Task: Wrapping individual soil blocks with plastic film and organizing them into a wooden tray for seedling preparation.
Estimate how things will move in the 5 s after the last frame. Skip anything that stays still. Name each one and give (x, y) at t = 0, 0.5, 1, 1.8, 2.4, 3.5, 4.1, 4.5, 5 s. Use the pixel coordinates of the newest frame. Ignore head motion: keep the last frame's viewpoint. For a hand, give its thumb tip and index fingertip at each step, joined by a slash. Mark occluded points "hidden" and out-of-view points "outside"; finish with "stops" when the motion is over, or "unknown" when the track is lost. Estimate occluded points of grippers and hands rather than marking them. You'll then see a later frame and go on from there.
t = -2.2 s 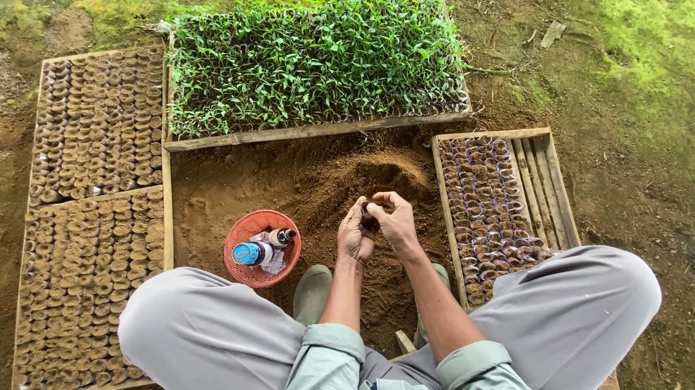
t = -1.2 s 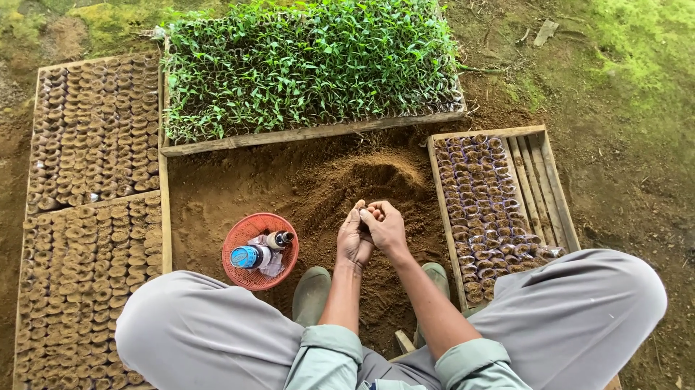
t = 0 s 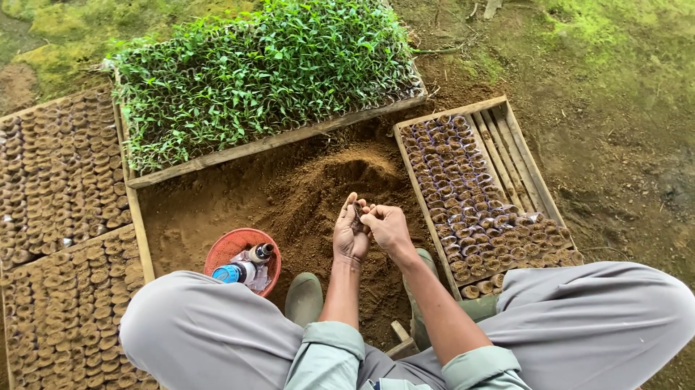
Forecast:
small plastic soil bag: (359, 213) (377, 220) (387, 225) (431, 224) (465, 197) (495, 202) (497, 197) (495, 201) (499, 203)
left hand: (349, 205)/(353, 195) (355, 213)/(364, 216) (379, 217)/(377, 213) (423, 219)/(422, 216) (461, 207)/(452, 201) (474, 209)/(493, 189) (472, 211)/(491, 190) (473, 212)/(494, 190) (474, 212)/(497, 192)
right hand: (363, 219)/(364, 224) (385, 221)/(384, 226) (401, 227)/(400, 224) (436, 219)/(431, 219) (463, 205)/(459, 201) (491, 208)/(486, 204) (492, 206)/(487, 206) (488, 210)/(486, 212) (488, 213)/(487, 215)

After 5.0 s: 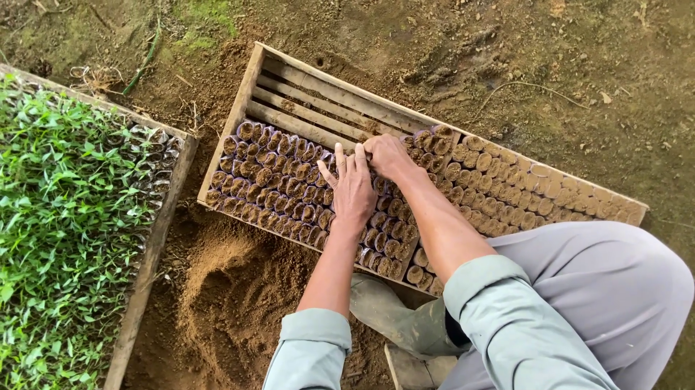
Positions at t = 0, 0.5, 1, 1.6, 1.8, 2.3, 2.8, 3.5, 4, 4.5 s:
left hand: (357, 189)/(356, 145) (357, 195)/(358, 151) (308, 269)/(284, 256) (284, 338)/(292, 332) (289, 342)/(284, 338) (285, 352)/(287, 345) outside/(274, 388) outside outside outside
right hand: (372, 160)/(373, 163) (369, 162)/(368, 166) (281, 237)/(303, 250) (284, 303)/(280, 305) (264, 330)/(283, 315) outside outside outside outside outside

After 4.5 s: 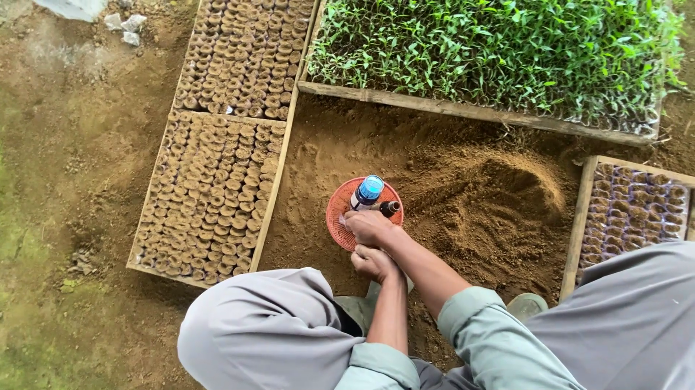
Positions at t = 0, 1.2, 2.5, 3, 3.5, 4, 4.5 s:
small plastic soil bag: (345, 220) (488, 250) (489, 257) (486, 256) (453, 245) (453, 241) (454, 237)
left hand: (361, 246)/(367, 243) (479, 246)/(473, 248) (483, 246)/(483, 249) (474, 244)/(474, 250) (444, 239)/(444, 245) (442, 235)/(445, 244) (442, 228)/(449, 234)
right hand: (358, 229)/(353, 232) (492, 253)/(494, 243) (491, 268)/(496, 258) (496, 259)/(496, 255) (485, 240)/(487, 239) (459, 232)/(462, 226) (499, 234)/(496, 233)

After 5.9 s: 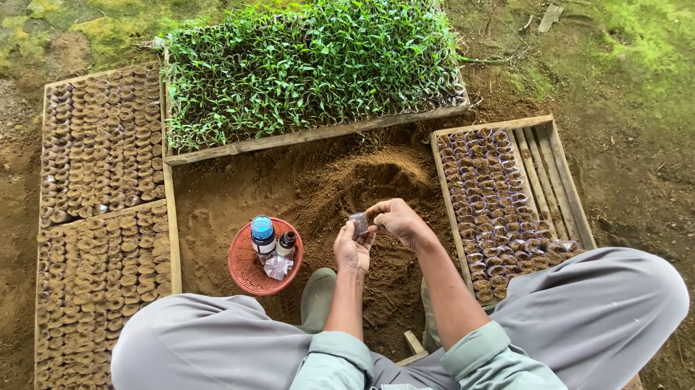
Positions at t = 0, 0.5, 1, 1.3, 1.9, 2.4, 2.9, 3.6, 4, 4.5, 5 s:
small plastic soil bag: (358, 224) (365, 225) (367, 228) (368, 228) (375, 220) (370, 230) (366, 230) (359, 224) (354, 226) (345, 233) (352, 224)
left hand: (347, 219)/(351, 224) (352, 220)/(358, 223) (355, 222)/(360, 223) (357, 222)/(361, 224) (359, 226)/(361, 227) (360, 223)/(364, 219) (352, 224)/(358, 221) (350, 219)/(354, 212) (341, 222)/(346, 216) (333, 229)/(338, 223) (339, 219)/(345, 213)
right hand: (378, 221)/(368, 212) (382, 225)/(370, 213) (380, 221)/(372, 210) (376, 225)/(376, 221) (376, 220)/(374, 220) (375, 226)/(377, 225) (371, 230)/(370, 228) (356, 218)/(365, 213) (363, 198)/(370, 189) (357, 232)/(356, 223) (370, 216)/(368, 210)

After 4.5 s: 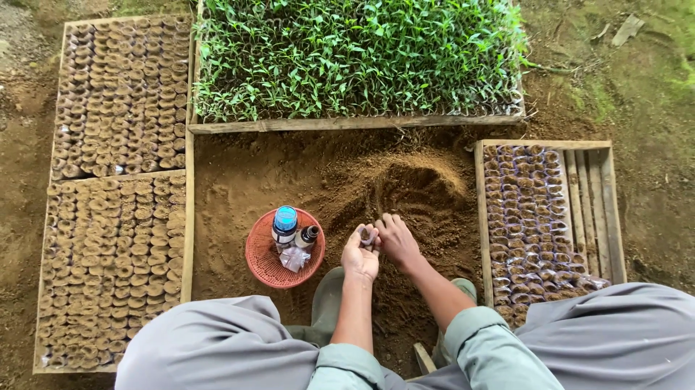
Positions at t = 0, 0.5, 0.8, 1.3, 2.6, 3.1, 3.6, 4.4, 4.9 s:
small plastic soil bag: (367, 236) (377, 229) (384, 232) (386, 232) (388, 231) (385, 233) (366, 234) (385, 231) (388, 231)
left hand: (355, 231)/(360, 224) (364, 221)/(371, 215) (372, 218)/(377, 214) (377, 218)/(380, 215) (377, 219)/(380, 215) (372, 222)/(377, 217) (353, 226)/(359, 221) (374, 217)/(378, 213) (377, 216)/(382, 212)
right hand: (378, 237)/(379, 227) (401, 227)/(399, 220) (398, 229)/(394, 222) (398, 234)/(392, 224) (403, 233)/(392, 227) (396, 235)/(390, 234) (378, 245)/(390, 232) (398, 225)/(393, 220) (403, 225)/(398, 218)

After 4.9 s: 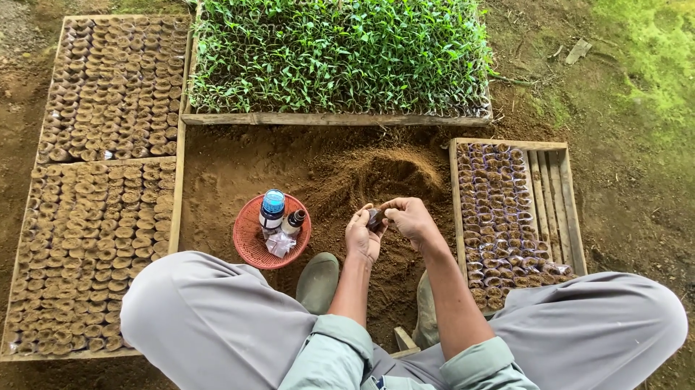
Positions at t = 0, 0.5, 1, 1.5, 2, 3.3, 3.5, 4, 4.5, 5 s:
small plastic soil bag: (374, 220) (375, 221) (373, 221) (372, 222) (375, 226) (356, 219) (364, 220) (374, 219) stops
left hand: (363, 207)/(368, 204) (363, 208)/(368, 205) (361, 209)/(366, 205) (363, 210)/(366, 205) (365, 212)/(373, 214) (343, 211)/(350, 205) (353, 209)/(359, 204) (363, 211)/(367, 206) stops
right hand: (388, 213)/(383, 207) (388, 218)/(381, 216) (379, 230)/(376, 219) (376, 234)/(377, 225) (377, 227)/(380, 222) (368, 239)/(367, 234) (389, 220)/(387, 214) (388, 217)/(383, 209) (393, 211)/(384, 201) (378, 229)/(374, 223)

